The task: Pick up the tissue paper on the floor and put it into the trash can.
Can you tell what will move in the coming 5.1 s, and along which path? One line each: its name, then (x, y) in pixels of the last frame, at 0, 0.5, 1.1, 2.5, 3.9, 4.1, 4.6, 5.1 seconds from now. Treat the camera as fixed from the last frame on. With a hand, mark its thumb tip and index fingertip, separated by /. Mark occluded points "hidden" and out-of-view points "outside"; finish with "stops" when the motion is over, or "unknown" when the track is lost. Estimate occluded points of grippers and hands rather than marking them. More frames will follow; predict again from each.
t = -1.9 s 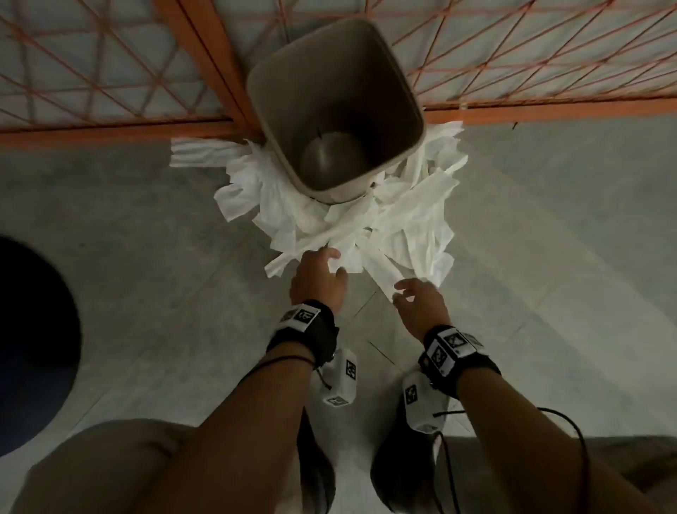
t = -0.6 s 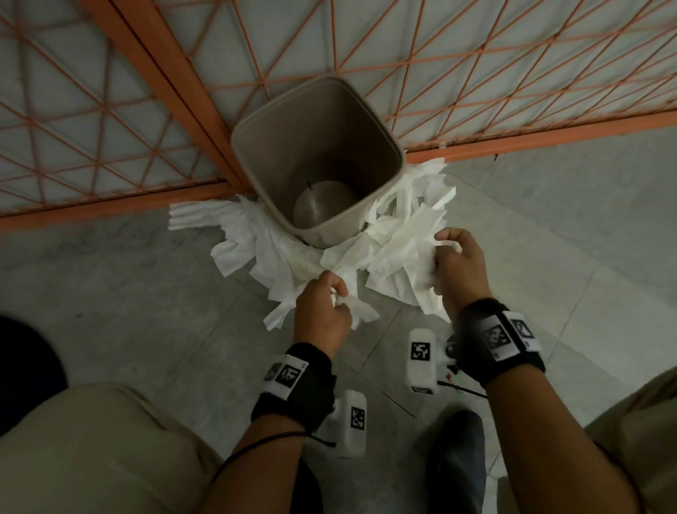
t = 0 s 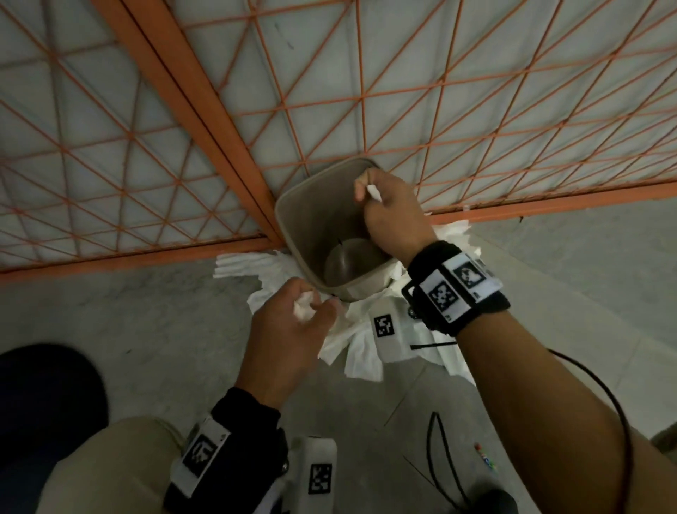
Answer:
small white tissue strip: (305, 307) (341, 210) hidden hidden hidden hidden hidden hidden
small white tissue strip: (373, 193) (351, 261) hidden hidden hidden hidden hidden hidden
small white tissue piece: (303, 364) (303, 364) (307, 342) (352, 255) hidden hidden hidden hidden
white tissue strip: (364, 357) (364, 357) (367, 353) (347, 192) (340, 246) (340, 246) hidden hidden
white tissue sheet: hidden hidden hidden hidden (276, 251) (307, 191) (336, 252) (337, 253)
crumpled white tissue: hidden hidden hidden hidden (393, 300) (405, 304) (377, 194) hidden
left hand: (337, 296)/(323, 310) (369, 204)/(358, 202) (315, 340)/(316, 333) (321, 235)/(331, 198) (263, 258)/(262, 263) (282, 185)/(293, 170) (338, 211)/(348, 205) (292, 306)/(296, 301)
right hand: (369, 208)/(354, 201) (459, 225)/(453, 219) (369, 352)/(377, 353) (350, 161)/(341, 161) (391, 297)/(391, 304) (422, 294)/(414, 298) (381, 175)/(388, 183) (299, 219)/(321, 184)

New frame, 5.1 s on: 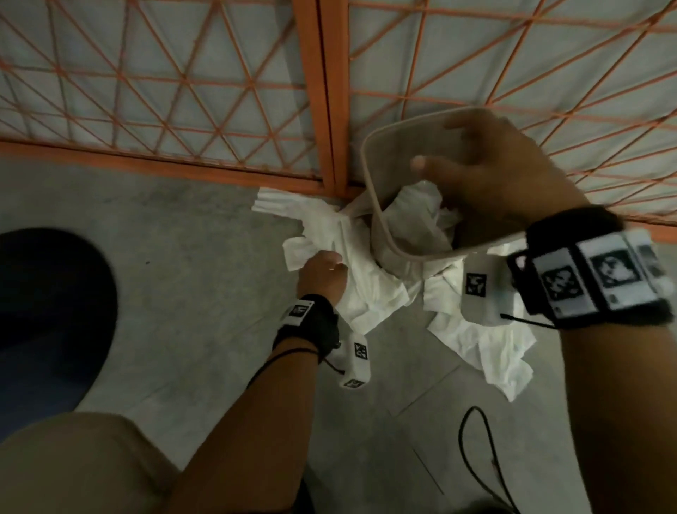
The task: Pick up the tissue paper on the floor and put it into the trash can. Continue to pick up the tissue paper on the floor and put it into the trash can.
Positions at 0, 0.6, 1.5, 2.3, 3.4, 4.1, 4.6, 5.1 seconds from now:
long white tissue sheet: (358, 270) (355, 269) (446, 204) (502, 98) (462, 211) (462, 211) (462, 211) hidden
white tissue piece: hidden hidden (424, 337) (396, 346) hidden hidden hidden hidden
folded white tissue: hidden hidden hidden hidden (346, 241) (313, 215) (482, 93) (453, 205)
wide white tissue sheet: hidden hidden hidden hidden (366, 285) (354, 272) (402, 264) (503, 247)
left hand: (339, 263)/(342, 259) (335, 269)/(340, 269) (442, 231)/(449, 224) (486, 98)/(480, 90) (338, 253)/(330, 228) (274, 215)/(268, 206) (451, 72)/(459, 78) (362, 121)/(365, 105)
right hand: (413, 159)/(442, 124) (397, 327)/(407, 319) (438, 269)/(423, 270) (410, 357)/(404, 356) (538, 200)/(546, 161) (356, 298)/(369, 281) (407, 319)/(407, 318) (547, 223)/(561, 224)

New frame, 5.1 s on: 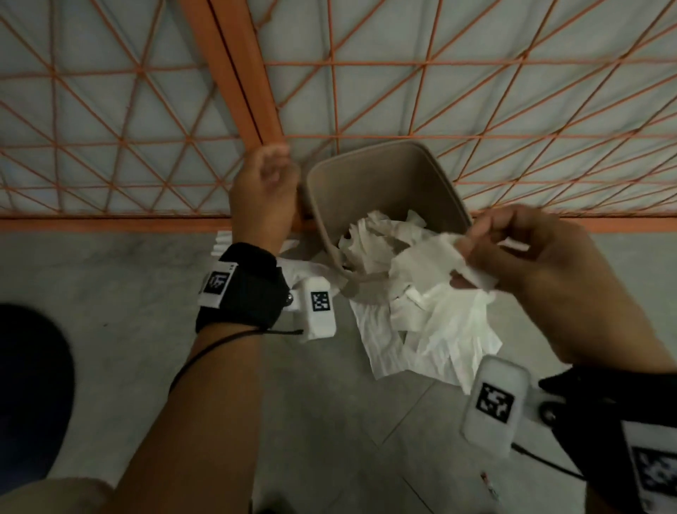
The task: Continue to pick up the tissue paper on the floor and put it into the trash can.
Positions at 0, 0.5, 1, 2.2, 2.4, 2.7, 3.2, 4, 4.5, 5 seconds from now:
wide white tissue sheet: (436, 265) (366, 218) (367, 243) (367, 243) (367, 243) hidden hidden hidden hidden hidden
twisted white tissue sheet: (305, 271) (306, 277) (312, 281) (359, 146) (392, 148) (361, 227) (361, 227) (361, 227) hidden hidden
flat white tissue strip: (378, 337) (378, 337) (378, 337) (376, 321) (375, 328) (429, 326) (393, 234) (397, 221) hidden hidden
pleated white tissue strip: (222, 244) (222, 244) (222, 244) hidden hidden hidden (243, 244) (250, 258) (296, 234) (394, 183)
long crumpled white tissue: hidden hidden hidden hidden hidden hidden hidden (457, 311) (458, 307) (477, 280)
left hand: (292, 165)/(293, 150) (287, 282)/(282, 266) (288, 283)/(285, 276) (342, 131)/(348, 115) (394, 159)/(396, 136) (372, 162)/(377, 160) (281, 249)/(280, 244) (280, 260)/(277, 257) unknown
right hand: (458, 242)/(468, 242) (367, 182)/(372, 176) (462, 331)/(460, 321) (397, 348)/(400, 334) (394, 358)/(398, 369) (441, 348)/(448, 372) (420, 200)/(411, 201) (490, 287)/(485, 284) (454, 331)/(452, 319) (495, 302)/(491, 307)

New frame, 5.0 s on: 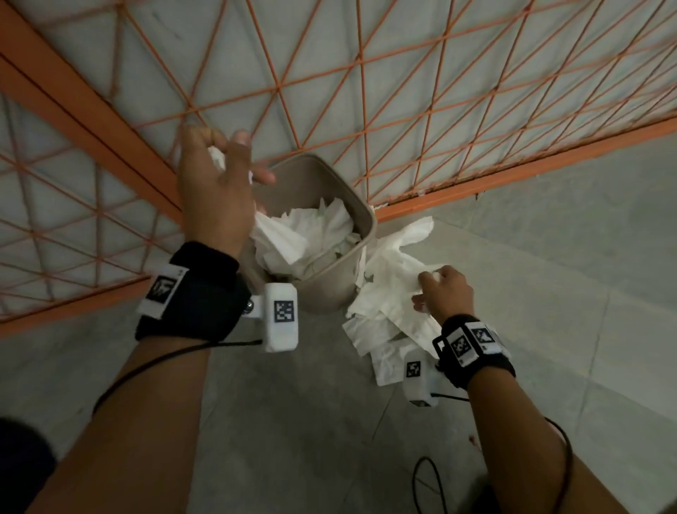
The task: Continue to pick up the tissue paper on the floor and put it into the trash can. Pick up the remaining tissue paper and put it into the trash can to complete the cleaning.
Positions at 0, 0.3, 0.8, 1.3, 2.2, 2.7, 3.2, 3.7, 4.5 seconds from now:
pleated white tissue strip: (254, 207) (280, 227) hidden hidden hidden hidden hidden hidden hidden
long crumpled white tissue: (407, 260) (431, 224) (286, 238) (325, 237) (325, 237) (325, 237) hidden hidden hidden
crumpled white tissue piece: hidden hidden hidden (368, 328) (393, 315) (374, 329) (252, 332) (324, 225) (307, 229)
broad white tissue sheet: hidden (395, 317) (395, 317) (395, 317) (426, 294) (415, 216) (276, 254) (279, 256) (284, 258)
rectangular white tissue sheet: (390, 364) (390, 364) (390, 364) (390, 364) (390, 364) (390, 364) (390, 364) (390, 364) (414, 370)
left hand: (241, 129)/(232, 147) (280, 177)/(276, 194) (181, 277)/(192, 281) (358, 344)/(356, 327) (385, 310)/(386, 300) (365, 339)/(362, 330) (250, 324)/(244, 320) (316, 238)/(329, 220) (380, 287)/(397, 284)
right hand: (425, 275)/(425, 281) (437, 228)/(442, 228) (265, 239)/(277, 214) (424, 264)/(419, 263) (467, 308)/(453, 301) (456, 214)/(456, 217) (291, 240)/(289, 228) (398, 194)/(407, 156) (430, 346)/(425, 343)

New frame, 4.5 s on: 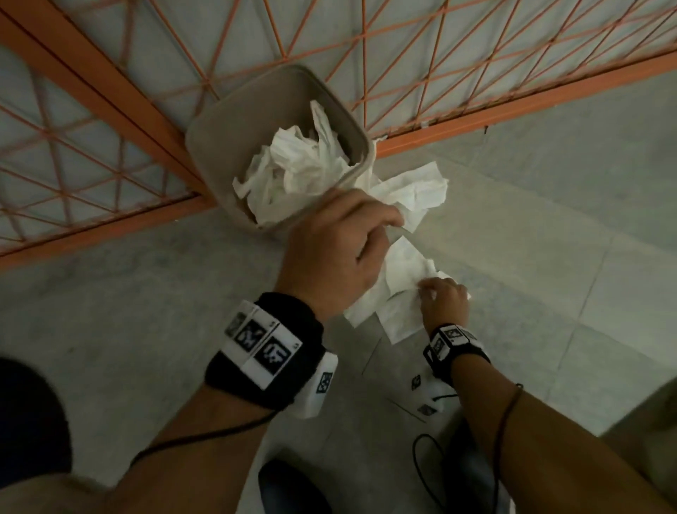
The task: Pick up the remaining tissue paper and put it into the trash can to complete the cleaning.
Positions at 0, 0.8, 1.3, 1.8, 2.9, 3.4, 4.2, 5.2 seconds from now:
rectangular white tissue sheet: (407, 313) (430, 243) (254, 151) (278, 172) hidden hidden hidden hidden
rectangular white tissue strip: (389, 276) (371, 287) (346, 303) (225, 118) (290, 132) stops
creased white tissue strip: (413, 191) (413, 191) (413, 191) (413, 191) (410, 204) (426, 241) (432, 143) (341, 177)
narrow white tissue strip: (367, 175) (367, 175) (367, 175) (367, 175) (367, 175) (377, 237) (358, 279) (304, 139)
left hand: (376, 221)/(396, 219) (339, 330)/(342, 324) (319, 295)/(322, 291) (202, 110)/(208, 91) (390, 241)/(394, 231) (375, 264)/(368, 261) (389, 293)/(382, 296) (327, 158)/(334, 162)
right hand: (425, 290)/(420, 287) (457, 230)/(453, 215) (307, 107)/(283, 91) (360, 101)/(340, 87) (419, 220)/(407, 214) (442, 250)/(438, 249) (460, 137)/(456, 126) (408, 23)/outside

